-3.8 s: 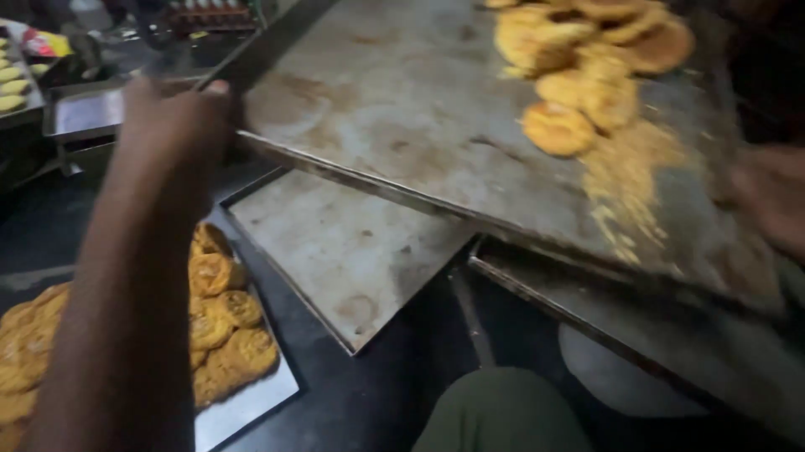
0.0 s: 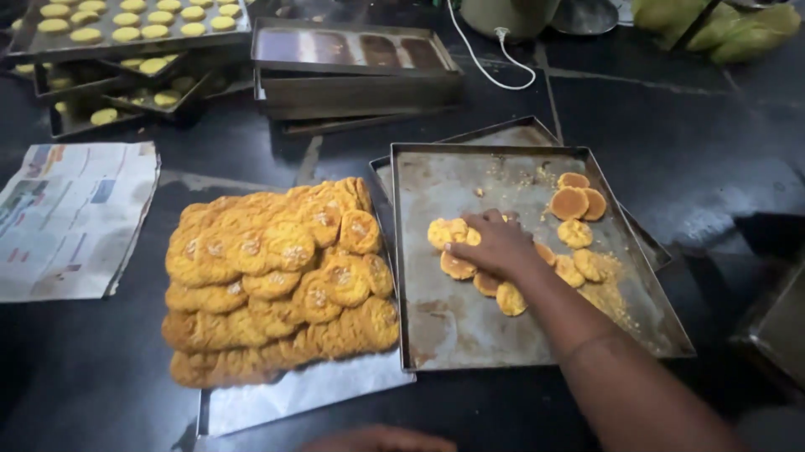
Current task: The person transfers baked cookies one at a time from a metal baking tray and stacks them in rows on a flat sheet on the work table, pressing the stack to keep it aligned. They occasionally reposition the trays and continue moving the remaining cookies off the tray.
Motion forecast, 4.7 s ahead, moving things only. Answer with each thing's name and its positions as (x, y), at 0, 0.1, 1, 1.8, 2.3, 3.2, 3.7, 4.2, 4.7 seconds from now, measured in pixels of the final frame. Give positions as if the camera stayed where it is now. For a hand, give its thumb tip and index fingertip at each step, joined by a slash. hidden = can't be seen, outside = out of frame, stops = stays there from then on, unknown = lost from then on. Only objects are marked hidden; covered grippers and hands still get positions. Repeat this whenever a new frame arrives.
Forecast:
round yellow cookie: (463, 234) (463, 247) (472, 265) (452, 251) (448, 248) stops
right hand: (448, 251)/(462, 218) (446, 265)/(461, 228) (481, 292)/(463, 248) (460, 275)/(451, 227) (460, 270)/(446, 229) (254, 295)/(271, 260) (375, 273)/(370, 248) (464, 266)/(457, 218) (434, 269)/(409, 233)

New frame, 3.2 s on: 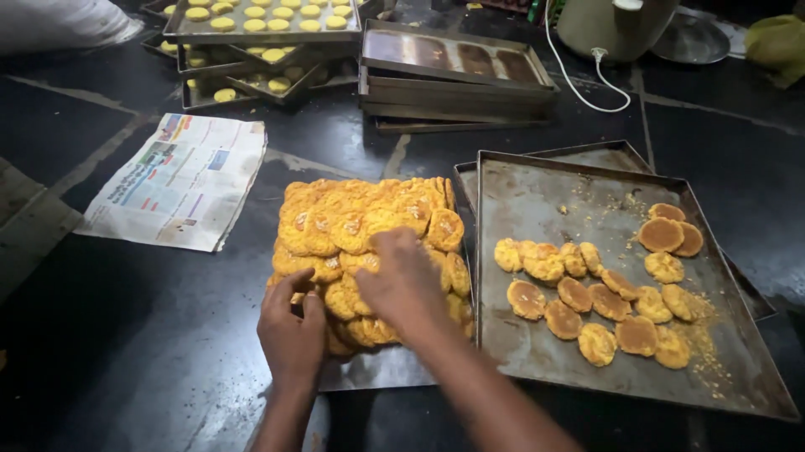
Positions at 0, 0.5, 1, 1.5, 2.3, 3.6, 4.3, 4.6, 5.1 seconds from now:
round yellow cookie: (543, 264) (543, 264) (543, 264) (539, 259) (532, 252) (452, 370) (458, 362) stops
round yellow cookie: hidden hidden hidden hidden hidden (514, 270) (463, 322) (421, 353) (415, 368)
left hand: (308, 294)/(308, 273) (309, 292)/(307, 272) (313, 292)/(311, 270) (309, 297)/(302, 278) (409, 349)/(402, 350) (437, 361)/(424, 391) (408, 321)/(411, 352) (409, 352)/(404, 360) (398, 376)/(406, 365)
right hand: (359, 273)/(374, 243) (468, 272)/(464, 247) (553, 282)/(550, 232) (523, 279)/(501, 240) (525, 268)/(528, 229) (508, 290)/(505, 272) (466, 363)/(465, 314) (430, 384)/(421, 331) (478, 310)/(479, 273)

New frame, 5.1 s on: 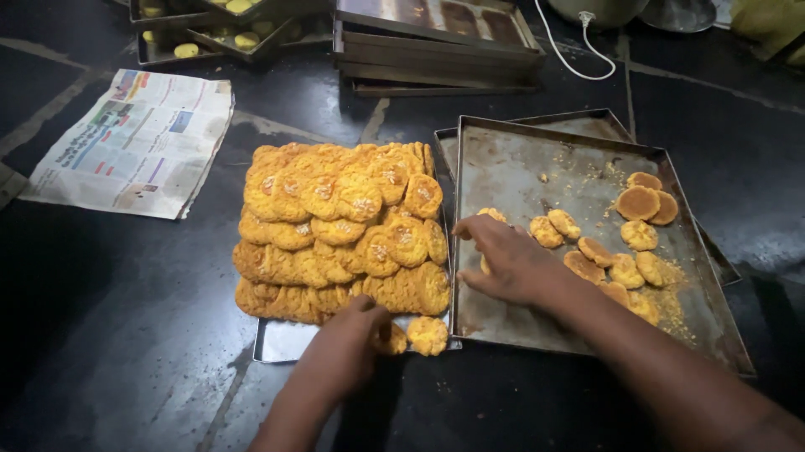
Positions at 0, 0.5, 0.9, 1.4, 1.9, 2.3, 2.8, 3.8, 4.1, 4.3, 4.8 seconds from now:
round yellow cookie: (391, 338) (399, 332) (404, 322) (400, 322) stops
round yellow cookie: (502, 268) (502, 268) (502, 268) (510, 275) (441, 288) (387, 306) (364, 325) (357, 325) stops
round yellow cookie: (556, 273) (556, 273) (556, 273) (556, 273) (556, 273) (556, 273) (504, 286) (391, 312) (322, 322) (318, 325) (314, 327)
left hand: (374, 346)/(381, 334) (384, 338)/(387, 328) (386, 328)/(392, 321) (380, 327)/(384, 314) (388, 316)/(378, 295) (369, 305)/(374, 305) (360, 328)/(359, 329) (369, 295)/(373, 298) (318, 307)/(312, 322) (316, 315)/(308, 332) (308, 323)/(300, 334)
right hand: (457, 278)/(459, 240) (494, 250)/(495, 218) (540, 262)/(539, 236) (520, 304)/(506, 254) (446, 325)/(440, 255) (397, 334)/(393, 262) (509, 251)/(506, 211) (402, 298)/(403, 282) (419, 279)/(422, 268) (441, 267)/(441, 258) (556, 242)/(560, 232)

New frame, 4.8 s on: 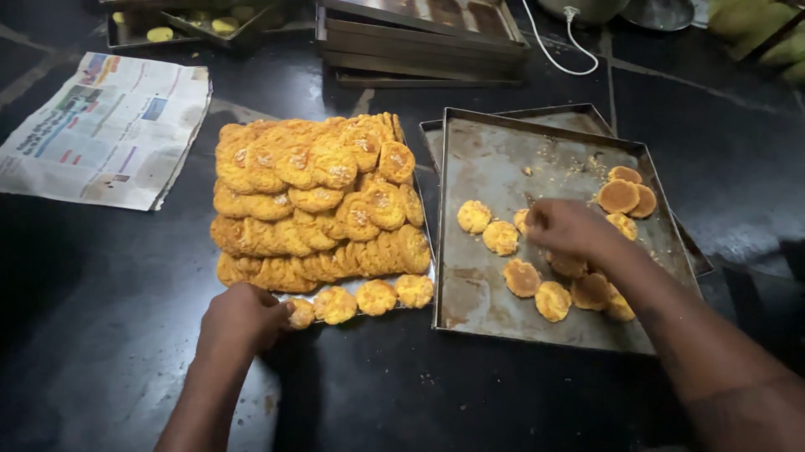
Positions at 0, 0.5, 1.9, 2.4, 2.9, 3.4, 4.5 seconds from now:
round yellow cookie: (521, 277) (456, 259) (269, 313) (261, 317) stops
round yellow cookie: (501, 237) hidden hidden (489, 244) (345, 280) (315, 306) (321, 303)
round yellow cookie: (473, 216) (473, 216) (473, 216) (473, 216) (473, 216) (473, 216) (359, 283)
left hand: (291, 309)/(282, 321) (294, 270)/(282, 293) (251, 302)/(245, 318) (248, 265)/(237, 273) (332, 269)/(337, 277) (309, 297)/(300, 303) (315, 314)/(301, 297)
right hand: (531, 227)/(535, 217) (449, 285)/(448, 236) (432, 247)/(437, 229) (488, 259)/(483, 212) (345, 313)/(335, 254) (370, 294)/(356, 241) (358, 308)/(365, 255)

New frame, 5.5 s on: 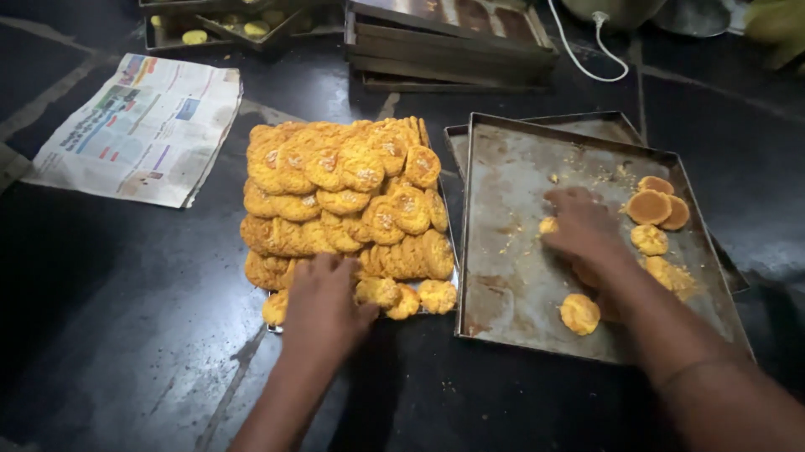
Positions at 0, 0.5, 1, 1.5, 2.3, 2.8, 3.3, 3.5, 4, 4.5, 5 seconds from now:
round yellow cookie: (551, 227) (489, 234) (418, 297) (399, 291) (391, 274) (260, 286) (298, 298) (296, 301) (292, 304) (284, 301) (279, 298)
round yellow cookie: (605, 255) (605, 255) (605, 255) (605, 255) (605, 255) (605, 255) (605, 255) (605, 255) (577, 243) (344, 277) (312, 292)
left hand: (370, 310)/(349, 275) (378, 309)/(392, 286) (380, 312)/(389, 286) (401, 293)/(389, 257) (375, 271)/(369, 279) (240, 277)/(244, 287) (282, 299)/(280, 307) (273, 294)/(270, 305) (273, 289)/(258, 304) (269, 287)/(253, 310) (269, 286)/(261, 302)
right hand: (548, 238)/(547, 196) (485, 261)/(480, 220) (429, 322)/(419, 274) (413, 304)/(401, 252) (392, 308)/(397, 227) (430, 245)/(446, 197) (579, 221)/(598, 195) (641, 222)/(652, 220) (577, 250)/(580, 219) (362, 286)/(364, 270) (326, 310)/(328, 288)

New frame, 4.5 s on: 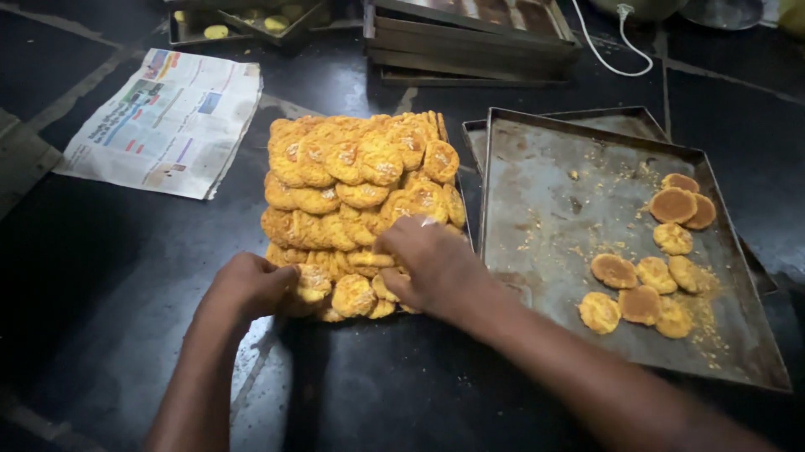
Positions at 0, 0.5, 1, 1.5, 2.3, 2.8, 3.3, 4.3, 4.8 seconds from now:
round yellow cookie: (371, 259) (339, 275) (340, 276) (350, 273) stops
round yellow cookie: (614, 270) (614, 270) (614, 270) (611, 256) (624, 249) (613, 214) (469, 251) (457, 274) (457, 274)
round yellow cookie: (599, 313) (599, 313) (599, 313) (599, 313) (633, 303) (585, 289) (411, 267) hidden hidden
left hand: (295, 272)/(279, 294) (294, 270)/(286, 286) (291, 275)/(278, 288) (291, 238)/(261, 228) (614, 309)/(607, 290) (572, 305)/(558, 285) (416, 287)/(394, 259) (422, 290)/(404, 256) (450, 300)/(432, 243)
right hand: (386, 271)/(389, 256) (351, 293)/(353, 271) (350, 297)/(361, 274) (601, 275)/(601, 244) (618, 266)/(621, 236) (603, 229)/(606, 206) (465, 279)/(466, 256) (575, 222)/(575, 211) (645, 276)/(684, 254)

